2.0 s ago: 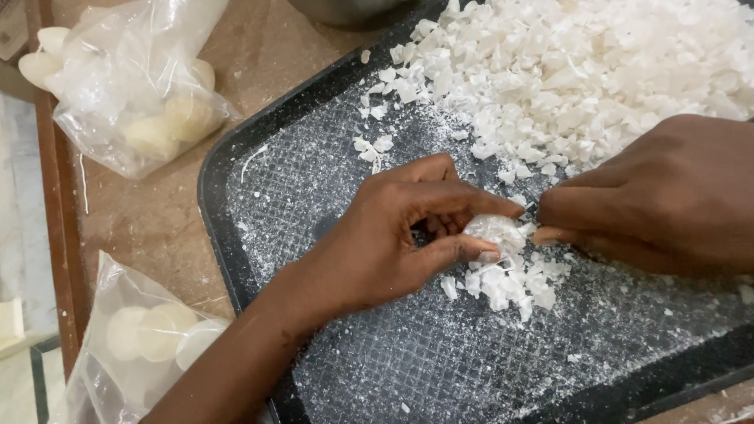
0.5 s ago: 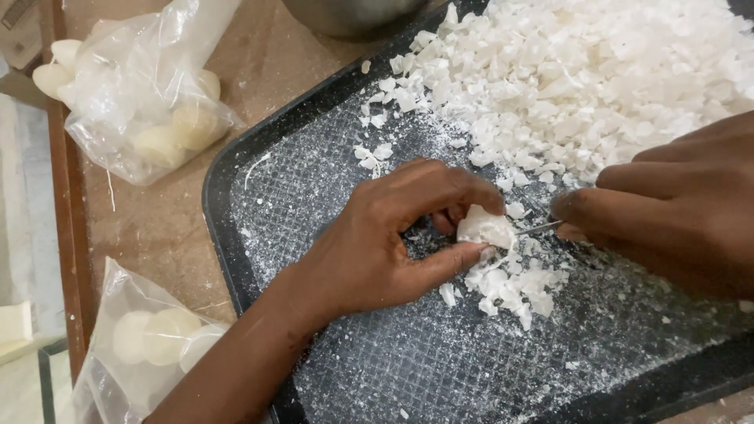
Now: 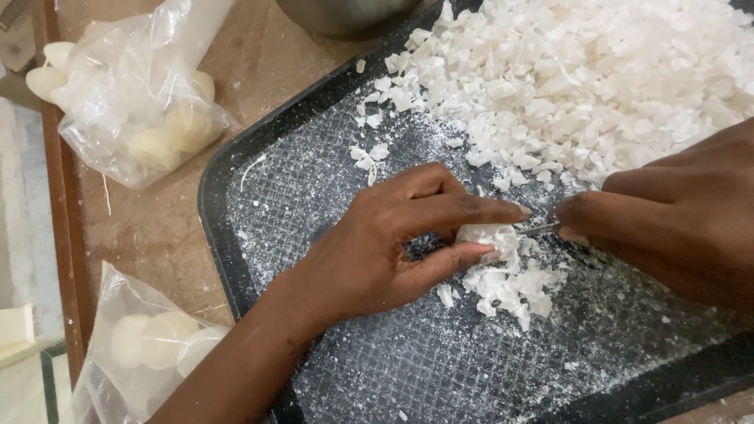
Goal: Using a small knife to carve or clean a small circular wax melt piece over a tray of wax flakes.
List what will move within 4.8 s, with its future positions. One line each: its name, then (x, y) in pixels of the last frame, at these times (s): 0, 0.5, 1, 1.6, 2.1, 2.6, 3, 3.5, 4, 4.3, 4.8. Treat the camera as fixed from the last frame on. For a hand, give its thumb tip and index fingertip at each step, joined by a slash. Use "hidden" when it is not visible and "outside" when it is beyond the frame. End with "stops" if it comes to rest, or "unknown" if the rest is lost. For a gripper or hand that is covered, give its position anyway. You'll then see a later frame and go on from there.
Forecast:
small metal knife: (542, 228) (539, 226) (535, 224) (528, 226) (529, 231) (541, 258) (539, 242) (532, 244) (528, 240) stops
left hand: (491, 258)/(516, 215) (498, 261)/(519, 216) (493, 257)/(514, 215) (490, 257)/(508, 215) (490, 258)/(506, 223) (485, 268)/(504, 221) (486, 264)/(502, 222) (492, 257)/(505, 229) (489, 251)/(502, 223) (490, 251)/(497, 223) (493, 263)/(511, 226)
right hand: (591, 252)/(550, 217) (575, 258)/(550, 236) (564, 251)/(545, 238) (561, 251)/(560, 250) (560, 256)/(550, 248) (610, 289)/(552, 270) (593, 275)/(559, 242) (573, 281)/(554, 251) (559, 275)/(554, 248) (553, 273)/(555, 251) (562, 277)/(539, 246)

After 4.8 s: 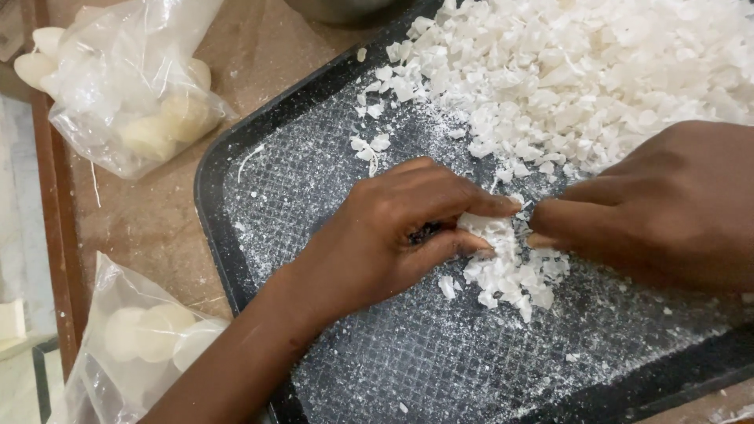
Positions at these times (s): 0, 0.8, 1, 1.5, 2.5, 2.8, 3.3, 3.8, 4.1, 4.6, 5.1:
small round white wax melt: (488, 231) (480, 220) (478, 221) (493, 226) (498, 228) (496, 230) (497, 236) (498, 240) (498, 231) (507, 238) (508, 235)
small metal knife: (525, 228) (561, 241) (553, 216) (538, 226) (535, 234) (531, 235) (526, 246) (529, 254) (544, 241) (528, 243) (523, 252)
left hand: (490, 252)/(508, 215) (482, 244)/(491, 201) (478, 236)/(487, 201) (485, 244)/(511, 206) (493, 246)/(514, 208) (491, 243)/(515, 210) (493, 252)/(518, 216) (494, 255)/(518, 221) (489, 252)/(511, 212) (490, 246)/(518, 210) (498, 247)/(525, 215)
right hand: (560, 266)/(537, 236) (625, 257)/(590, 235) (609, 250)/(583, 223) (614, 242)/(559, 211) (594, 266)/(555, 221) (606, 271)/(546, 226) (598, 280)/(547, 235) (605, 253)/(554, 234) (617, 250)/(558, 226) (603, 258)/(549, 224) (595, 268)/(546, 238)

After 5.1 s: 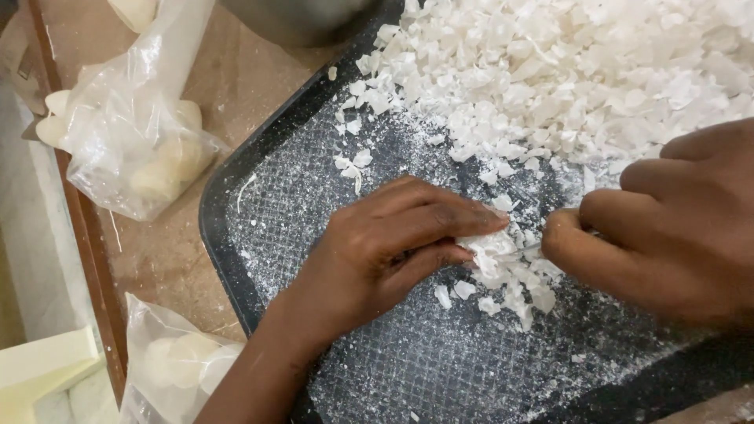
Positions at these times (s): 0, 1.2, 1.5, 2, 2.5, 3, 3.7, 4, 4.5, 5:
small metal knife: (531, 247) (517, 234) (540, 213) (534, 228) (530, 241) (528, 248) (524, 255) (517, 250) (510, 241) (544, 240)
left hand: (480, 261)/(504, 226) (478, 256)/(491, 222) (484, 265)/(496, 222) (472, 262)/(489, 228) (474, 263)/(494, 224) (481, 264)/(497, 231) (480, 265)/(502, 237) (482, 272)/(505, 241) (480, 273)/(500, 236) (474, 265)/(491, 219)
right hand: (614, 261)/(556, 231) (588, 244)/(545, 220) (597, 218)/(553, 192) (605, 239)/(520, 231) (619, 248)/(544, 234) (610, 256)/(535, 237) (592, 272)/(535, 237) (578, 283)/(529, 247) (593, 266)/(520, 249) (614, 245)/(554, 225)

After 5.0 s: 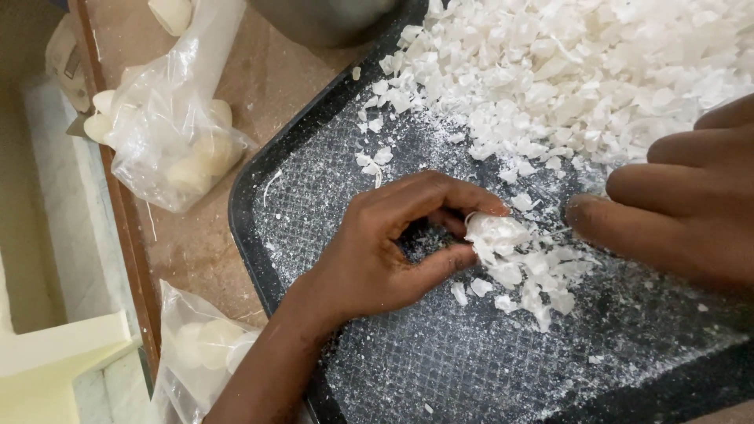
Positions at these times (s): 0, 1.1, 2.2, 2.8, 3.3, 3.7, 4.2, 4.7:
small round white wax melt: (495, 233) (509, 240) (502, 242) (507, 254) (508, 250) (509, 243) (508, 250) (502, 256)
small metal knife: (561, 231) (543, 239) (527, 230) (534, 243) (529, 262) (567, 232) (557, 244) (548, 257)
left hand: (480, 251)/(496, 205) (498, 267)/(516, 221) (494, 267)/(512, 219) (494, 275)/(526, 231) (494, 269)/(521, 228) (488, 258)/(507, 219) (481, 252)/(504, 237) (491, 261)/(508, 238)
right hand: (635, 236)/(572, 215) (604, 252)/(556, 219) (568, 253)/(550, 240) (604, 252)/(551, 231) (608, 250)/(555, 234) (622, 255)/(616, 226) (614, 245)/(578, 227) (612, 256)/(577, 240)

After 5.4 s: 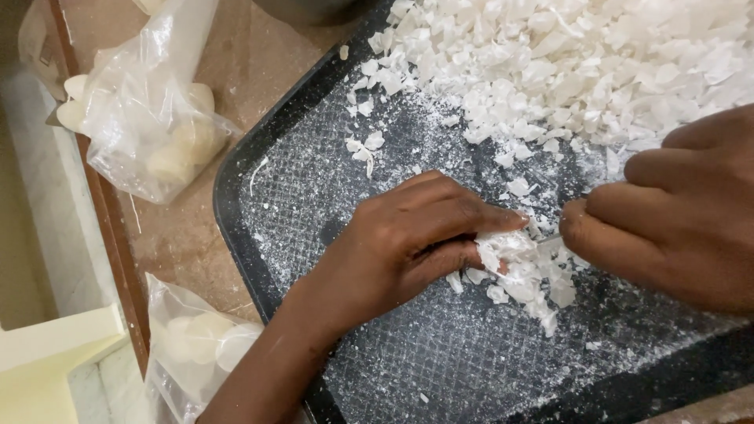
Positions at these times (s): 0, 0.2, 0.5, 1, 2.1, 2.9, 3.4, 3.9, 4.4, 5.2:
small round white wax melt: (505, 247) (502, 250) (504, 250) (509, 252) (511, 239) (518, 237) (505, 232) (517, 225) (516, 225) (517, 231)
small metal knife: (550, 241) (547, 242) (543, 239) (544, 248) (555, 234) (554, 238) (561, 231) (552, 222) (550, 221) (543, 220)
left hand: (493, 261)/(517, 220) (491, 262)/(516, 220) (494, 262)/(518, 222) (496, 265)/(522, 224) (499, 250)/(520, 220) (501, 244)/(537, 211) (497, 260)/(507, 210) (502, 232)/(516, 210) (485, 228)/(514, 204) (503, 245)/(517, 207)
right hand: (612, 242)/(566, 217) (598, 240)/(565, 217) (619, 249)/(549, 232) (600, 256)/(547, 236) (614, 235)/(563, 214) (603, 254)/(563, 221) (625, 251)/(587, 217) (628, 244)/(597, 210) (595, 235)/(573, 213) (585, 261)/(559, 223)

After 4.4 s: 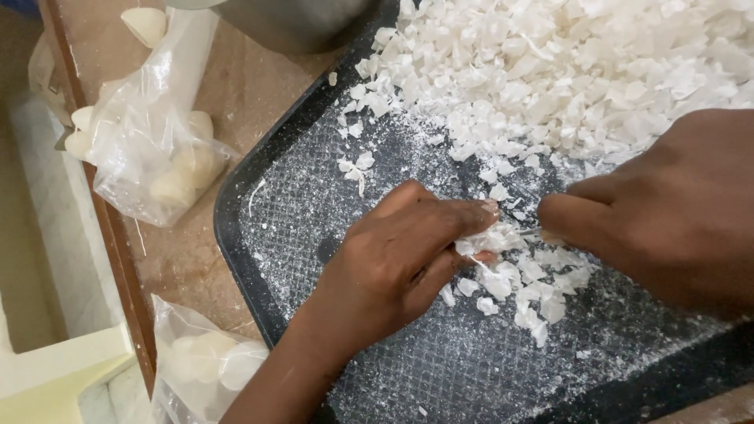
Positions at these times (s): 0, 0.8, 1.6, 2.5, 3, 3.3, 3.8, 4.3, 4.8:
small round white wax melt: (490, 240) (491, 246) (481, 247) (489, 241) (498, 244) (507, 244) (496, 236) (497, 239) (497, 244)
small metal knife: (530, 233) (523, 233) (540, 248) (538, 227) (540, 233) (537, 238) (530, 223) (528, 227) (519, 226)
left hand: (463, 244)/(487, 220) (479, 259)/(490, 223) (473, 262)/(485, 233) (481, 260)/(488, 233) (492, 263)/(498, 234) (492, 263)/(504, 232) (485, 250)/(487, 227) (479, 251)/(488, 231) (483, 254)/(497, 230)
right hand: (572, 247)/(553, 225) (562, 272)/(538, 235) (590, 254)/(575, 237) (587, 236)/(574, 214) (596, 259)/(574, 221) (601, 257)/(568, 219) (587, 252)/(557, 211) (592, 261)/(557, 220) (579, 256)/(553, 227)

